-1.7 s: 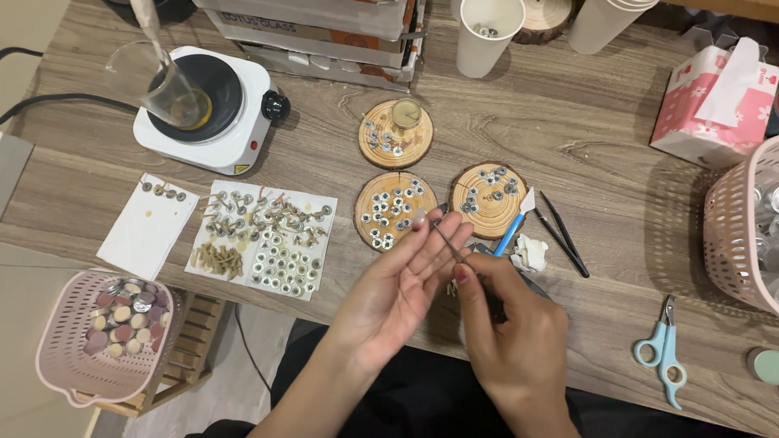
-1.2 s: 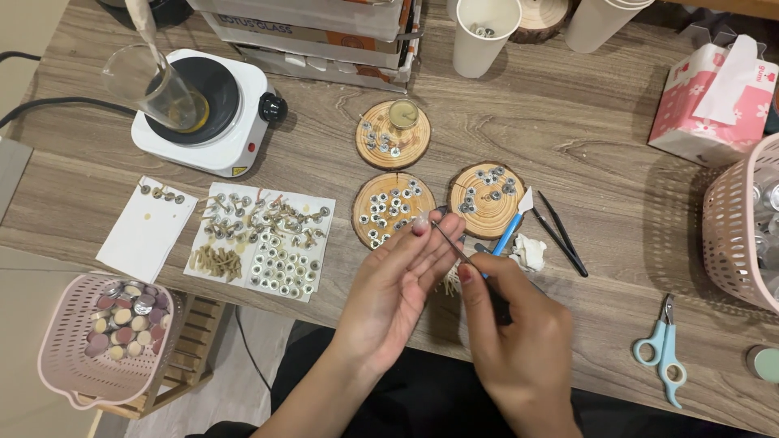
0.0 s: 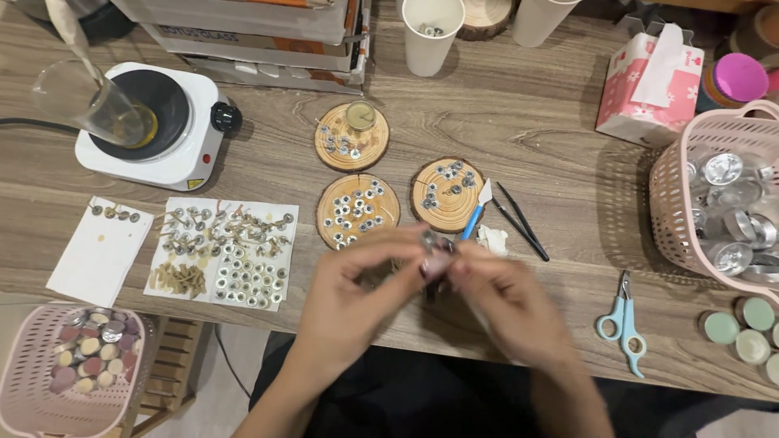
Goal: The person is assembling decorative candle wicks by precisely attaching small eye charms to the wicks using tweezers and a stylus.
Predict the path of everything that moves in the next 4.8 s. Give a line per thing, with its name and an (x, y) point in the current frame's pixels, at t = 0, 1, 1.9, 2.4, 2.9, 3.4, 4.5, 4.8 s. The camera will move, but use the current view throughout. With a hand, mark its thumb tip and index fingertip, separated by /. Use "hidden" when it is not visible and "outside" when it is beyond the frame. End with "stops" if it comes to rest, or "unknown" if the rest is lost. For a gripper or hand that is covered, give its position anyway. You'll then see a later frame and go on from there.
black curved-tip tweezers: hidden (595, 266) (547, 227) (542, 234) (536, 233) (546, 234) (552, 232) (558, 236)
small round metal wick tab: (435, 242) (473, 207) (476, 197) (477, 195) (474, 193) (477, 200) (482, 191) (486, 188)
left hand: (425, 275)/(435, 254) (467, 206)/(461, 195) (471, 205)/(467, 196) (472, 206)/(468, 199) (467, 202)/(466, 190) (463, 203)/(468, 192) (464, 204)/(477, 185) (472, 213)/(478, 183)
right hand: (457, 274)/(437, 280) (589, 293)/(596, 270) (511, 218)/(518, 207) (506, 220)/(511, 212) (504, 220)/(507, 210) (508, 226)/(510, 215) (511, 219)/(515, 209) (516, 220)/(519, 210)

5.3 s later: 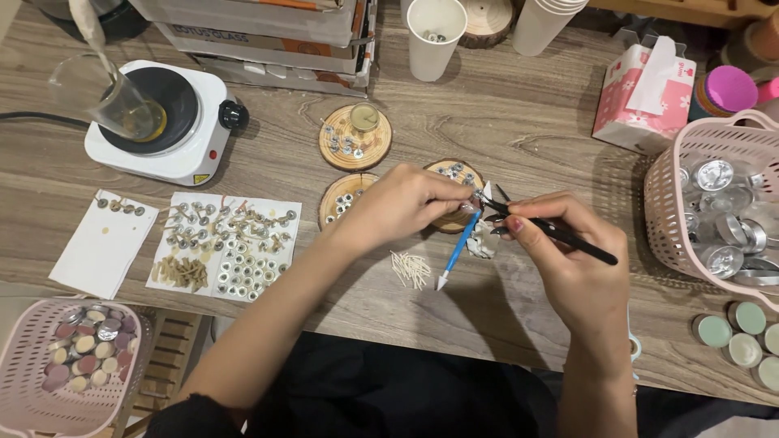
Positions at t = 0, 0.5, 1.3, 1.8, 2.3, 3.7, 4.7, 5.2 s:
black curved-tip tweezers: (554, 232) (555, 236) (523, 238) (556, 225) (523, 229) hidden hidden hidden
small round metal wick tab: (477, 198) (486, 188) (474, 185) (486, 186) (470, 179) (508, 235) (496, 235) (497, 232)
left hand: (459, 206)/(472, 191) (471, 206)/(474, 187) (466, 204)/(465, 184) (476, 211)/(476, 183) (463, 194)/(463, 180) (479, 272)/(498, 250) (461, 257)/(481, 231) (465, 256)/(481, 233)
right hand: (516, 220)/(518, 210) (513, 221)/(518, 211) (498, 218)/(504, 210) (511, 211)/(514, 203) (499, 213)/(503, 206) (527, 250)/(496, 220) (503, 248)/(486, 234) (508, 250)/(490, 229)

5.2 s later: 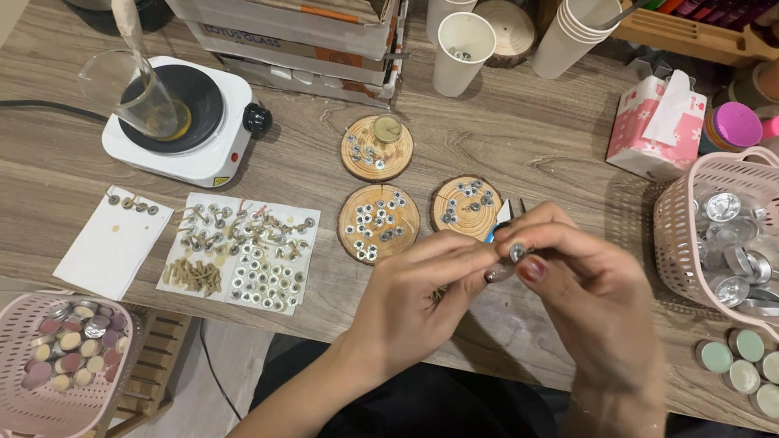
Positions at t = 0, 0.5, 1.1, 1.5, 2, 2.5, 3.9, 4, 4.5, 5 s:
thin metal stylus: hidden hidden hidden hidden (465, 305) hidden hidden hidden (472, 229) (472, 229)
small round metal wick tab: (517, 252) (522, 265) (525, 286) (517, 295) (527, 270) (591, 246) (496, 257) (487, 261) (460, 261) (370, 229)
left hand: (484, 274)/(501, 252) (495, 292)/(512, 272) (486, 316)/(513, 303) (471, 315)/(494, 306) (470, 306)/(499, 304) (472, 244)/(465, 224) (460, 255)/(485, 254) (453, 258)/(480, 249) (434, 260)/(460, 252) (354, 235)/(371, 227)
right hand: (527, 270)/(509, 248) (528, 287)/(516, 255) (533, 304)/(516, 273) (527, 320)/(507, 295) (533, 289)/(515, 264) (613, 253)/(574, 252) (494, 274)/(505, 235) (485, 277)/(491, 240) (459, 278)/(453, 239) (464, 269)/(471, 249)

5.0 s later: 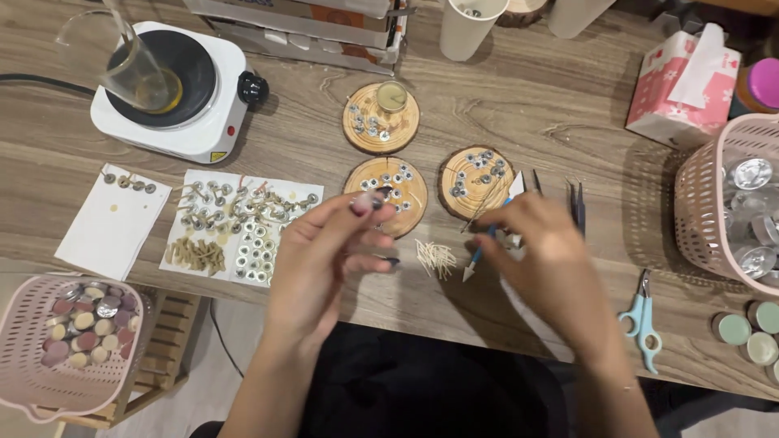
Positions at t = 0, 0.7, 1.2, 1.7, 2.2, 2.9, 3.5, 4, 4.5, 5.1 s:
small round metal wick tab: (376, 202) (361, 202) (380, 209) (400, 210) (420, 216) stops
short white candle wick: hidden hidden (435, 246) (452, 230) (431, 225) (428, 225) (429, 220) (427, 217) (434, 218) (428, 220)
left hand: (359, 208)/(377, 199) (342, 211)/(363, 195) (357, 215)/(383, 201) (376, 220)/(404, 208) (399, 225)/(424, 215) (398, 218)/(422, 212) (402, 219)/(426, 218) (406, 220)/(425, 206) (408, 232)/(412, 201) (401, 227)/(413, 204)
right hand: (476, 242)/(483, 221) (425, 254)/(429, 243) (444, 250)/(443, 242) (464, 238)/(459, 227) (444, 236)/(439, 221) (427, 231)/(430, 214) (434, 232)/(437, 216) (434, 228)/(439, 213) (431, 226)/(434, 208) (427, 234)/(430, 215)

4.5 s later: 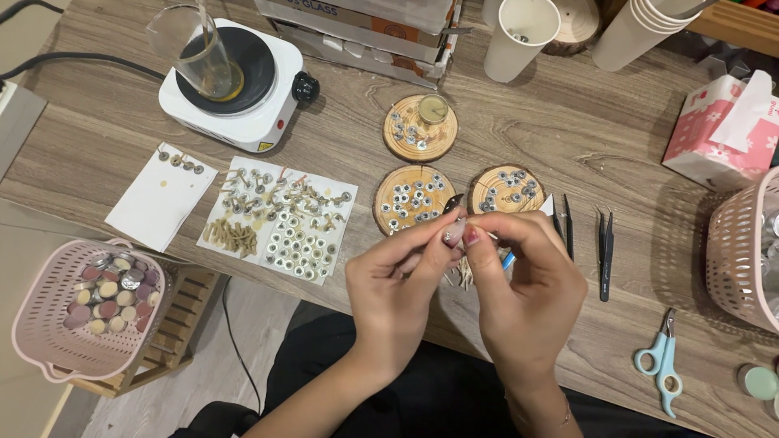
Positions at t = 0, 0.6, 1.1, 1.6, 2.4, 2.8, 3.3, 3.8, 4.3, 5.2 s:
small round metal wick tab: (463, 224) (459, 225) (449, 222) (453, 228) (471, 217) (454, 243) (461, 248) hidden hidden (437, 238)
short white candle wick: (475, 229) (468, 230) (455, 228) (456, 232) (472, 220) (455, 244) hidden hidden hidden (444, 243)
left hand: (449, 239)/(453, 210) (442, 233)/(454, 213) (435, 229)/(448, 213) (435, 234)/(446, 216) (448, 256)/(450, 213) (457, 264)/(447, 220) (457, 268)/(445, 230) (441, 271)/(449, 229) (447, 286)/(444, 244) (417, 266)/(412, 188)
right hand: (472, 236)/(476, 218) (467, 243)/(471, 225) (458, 240)/(465, 229) (456, 242)/(458, 233) (477, 233)/(466, 217) (462, 256)/(454, 234) (475, 258)/(472, 236) (471, 258)/(468, 238) (469, 266)/(463, 256) (458, 259)/(444, 242)

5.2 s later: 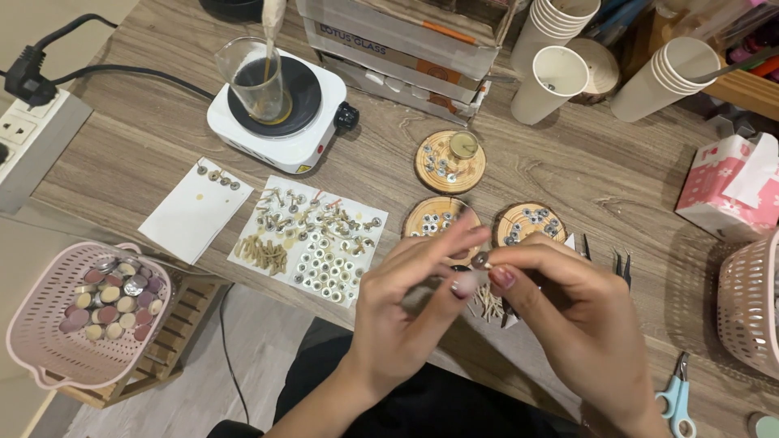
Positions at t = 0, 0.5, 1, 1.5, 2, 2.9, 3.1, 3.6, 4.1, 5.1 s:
small round metal wick tab: (481, 260) (479, 176) (460, 176) stops
short white candle wick: (488, 265) (485, 173) (472, 170) stops
left hand: (472, 284)/(468, 213) (406, 257)/(366, 189) (397, 254)/(354, 191) (372, 238)/(403, 245) (392, 238)/(377, 200) (396, 238)/(387, 207) (399, 238)/(388, 207) (408, 244)/(398, 211) (410, 245)/(402, 210) (431, 245)/(426, 212)
right hand: (500, 281)/(485, 264) (490, 172)/(491, 167) (479, 174)/(479, 162) (514, 179)/(514, 174) (481, 219)/(484, 207) (495, 218)/(489, 212) (490, 224)/(488, 214) (480, 228)/(482, 218) (474, 231)/(479, 222) (478, 232)/(470, 222)

